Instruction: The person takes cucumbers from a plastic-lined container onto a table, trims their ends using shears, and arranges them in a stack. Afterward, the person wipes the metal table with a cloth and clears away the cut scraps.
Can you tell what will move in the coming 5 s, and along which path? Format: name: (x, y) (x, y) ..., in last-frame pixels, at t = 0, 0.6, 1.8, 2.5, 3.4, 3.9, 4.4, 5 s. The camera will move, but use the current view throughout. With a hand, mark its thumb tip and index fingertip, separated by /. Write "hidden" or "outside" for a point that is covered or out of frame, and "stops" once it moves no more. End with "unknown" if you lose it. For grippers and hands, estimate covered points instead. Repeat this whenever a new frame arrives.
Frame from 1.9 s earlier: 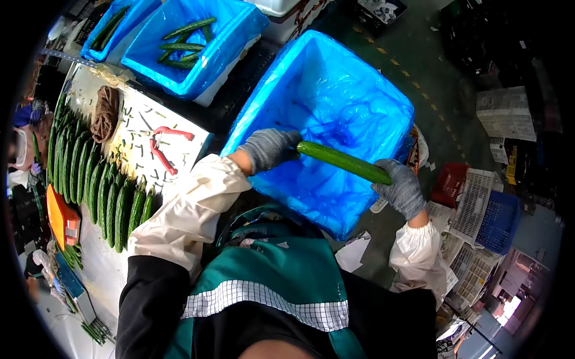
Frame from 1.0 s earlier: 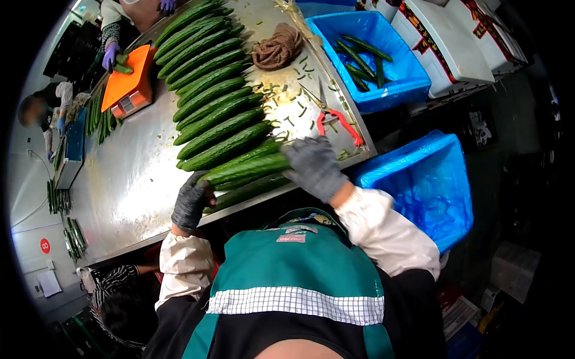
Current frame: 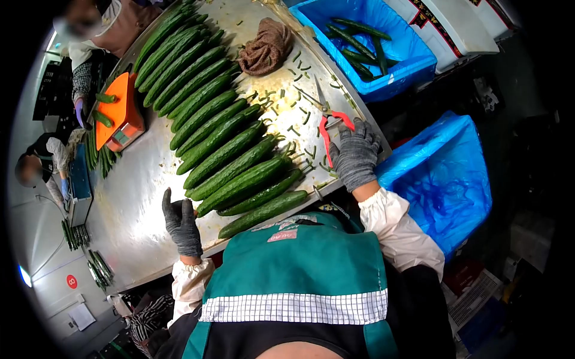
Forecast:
red-handled shears: (327, 117) (336, 114) (252, 94) (255, 96) (259, 90) (249, 87) (249, 92) (249, 95)
left hand: (187, 201)/(170, 188) (202, 122)/(196, 107) (210, 94)/(207, 82) (211, 92)/(208, 83) (216, 108)/(214, 93) stops
right hand: (330, 145)/(344, 125) (339, 135)/(344, 121) (257, 103)/(261, 99) (252, 105)/(253, 97) (254, 94)/(262, 99) (247, 95)/(257, 96) (241, 98)/(254, 101) (245, 95)/(253, 106)

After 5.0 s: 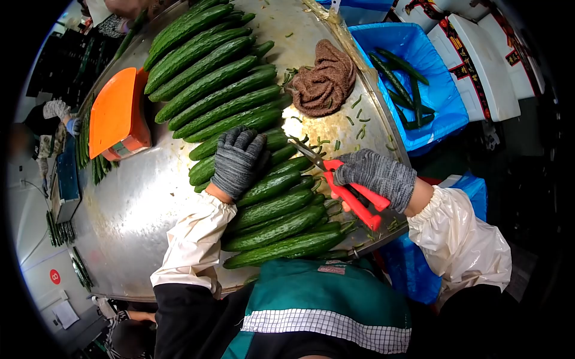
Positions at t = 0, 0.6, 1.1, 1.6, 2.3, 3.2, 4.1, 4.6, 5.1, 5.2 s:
red-handled shears: (330, 168) (322, 168) (339, 176) (331, 172) (356, 189) (360, 215) (359, 214) (358, 218) (352, 212) (350, 213)
right hand: (334, 175)/(330, 182) (322, 177)/(319, 180) (343, 184)/(341, 191) (331, 179)/(329, 183) (360, 202)/(356, 202) (366, 231)/(355, 220) (366, 229)/(358, 225) (359, 232)/(359, 225) (353, 226)/(355, 223) (352, 225)/(355, 223)

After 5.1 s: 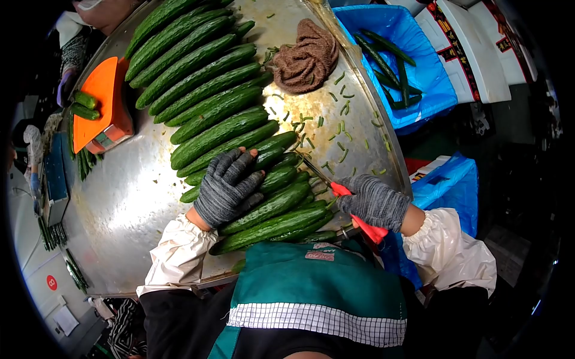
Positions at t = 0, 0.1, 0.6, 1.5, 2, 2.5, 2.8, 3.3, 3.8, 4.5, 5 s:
red-handled shears: (337, 188) (335, 189) (349, 194) (340, 205) (368, 207) (357, 222) (343, 222) (335, 217) (346, 223) (341, 230) (350, 227)
right hand: (338, 202)/(341, 200) (338, 201)/(341, 200) (353, 209)/(352, 209) (343, 221)/(344, 221) (373, 223)/(377, 223) (359, 240)/(362, 220) (343, 239)/(348, 215) (334, 234)/(338, 205) (345, 238)/(348, 221) (342, 245)/(342, 227) (349, 241)/(349, 226)

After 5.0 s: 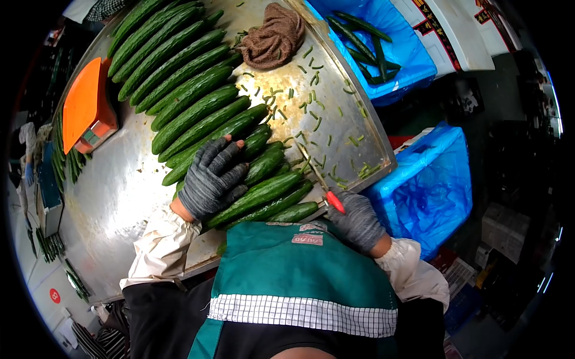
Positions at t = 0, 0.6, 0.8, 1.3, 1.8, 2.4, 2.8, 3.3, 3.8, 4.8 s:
red-handled shears: (330, 195) (341, 216) (339, 214) (357, 218) (339, 212) (342, 208) (342, 194) (335, 190) (330, 197) (356, 224)
right hand: (331, 209)/(329, 194) (345, 229)/(345, 204) (342, 228)/(342, 202) (360, 230)/(359, 211) (339, 224)/(340, 210) (342, 219)/(343, 209) (346, 207)/(344, 193) (338, 200)/(341, 194) (331, 204)/(336, 203) (356, 234)/(360, 229)

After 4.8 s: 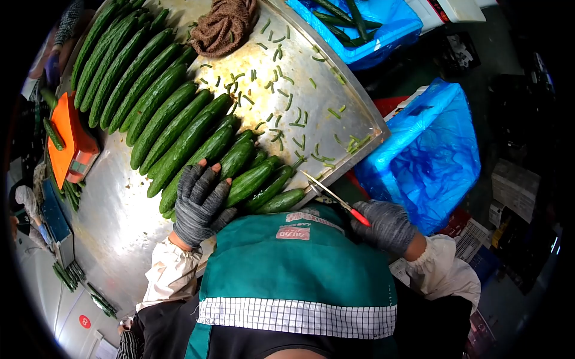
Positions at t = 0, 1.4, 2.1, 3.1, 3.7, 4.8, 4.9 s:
long green cucumber: (246, 185) (246, 185) (246, 185) (225, 199) (219, 184) (84, 76) (83, 62)
red-handled shears: (351, 210) (332, 103) (314, 100) stops
green cucumber: (234, 161) (234, 161) (234, 161) (211, 187) (200, 184) (76, 68) (76, 56)
pair of green cucumbers: (191, 135) (191, 135) (191, 135) (194, 158) (190, 150) (67, 52) (67, 41)
left hand: (231, 211)/(228, 181) (237, 240)/(223, 232) (216, 244)/(178, 249) (226, 214)/(198, 184) (227, 217)/(204, 180) (81, 90)/(65, 67) (82, 79)/(66, 56)
right hand: (352, 222)/(359, 214) (329, 116)/(347, 96) (271, 171)/(277, 130) (194, 177)/(180, 137) (213, 171)/(189, 138) (72, 43)/(68, 32) (71, 35)/(72, 23)

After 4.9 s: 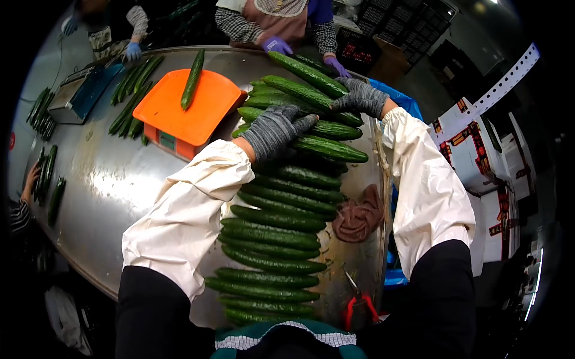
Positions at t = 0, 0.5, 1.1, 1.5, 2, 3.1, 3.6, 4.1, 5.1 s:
long green cucumber: (316, 147) (309, 141) (294, 137) (294, 137) (294, 137) (294, 137) hidden hidden hidden
green cucumber: (316, 128) (311, 128) (298, 125) (298, 125) (298, 125) (298, 125) hidden hidden hidden
pair of green cucumbers: (307, 83) (294, 91) (297, 97) (300, 102) (303, 109) (303, 109) hidden hidden hidden
bunch of green cucumbers: (271, 234) (271, 234) (271, 234) (271, 234) (288, 237) (277, 223) (325, 105) (320, 118) hidden
left hand: (291, 142)/(317, 117) (289, 144)/(304, 114) (272, 217)/(290, 184) (264, 252)/(271, 211) (266, 253)/(267, 213) (256, 240)/(256, 204) (304, 113)/(320, 91) (306, 119)/(322, 87) (267, 296)/(280, 251)
right hand: (331, 106)/(329, 85) (317, 104)/(315, 83) (320, 115)/(326, 92) (329, 242)/(331, 242) (313, 254)/(317, 217) (303, 216)/(284, 208) (354, 103)/(334, 105) (329, 119)/(347, 107) (317, 322)/(329, 304)

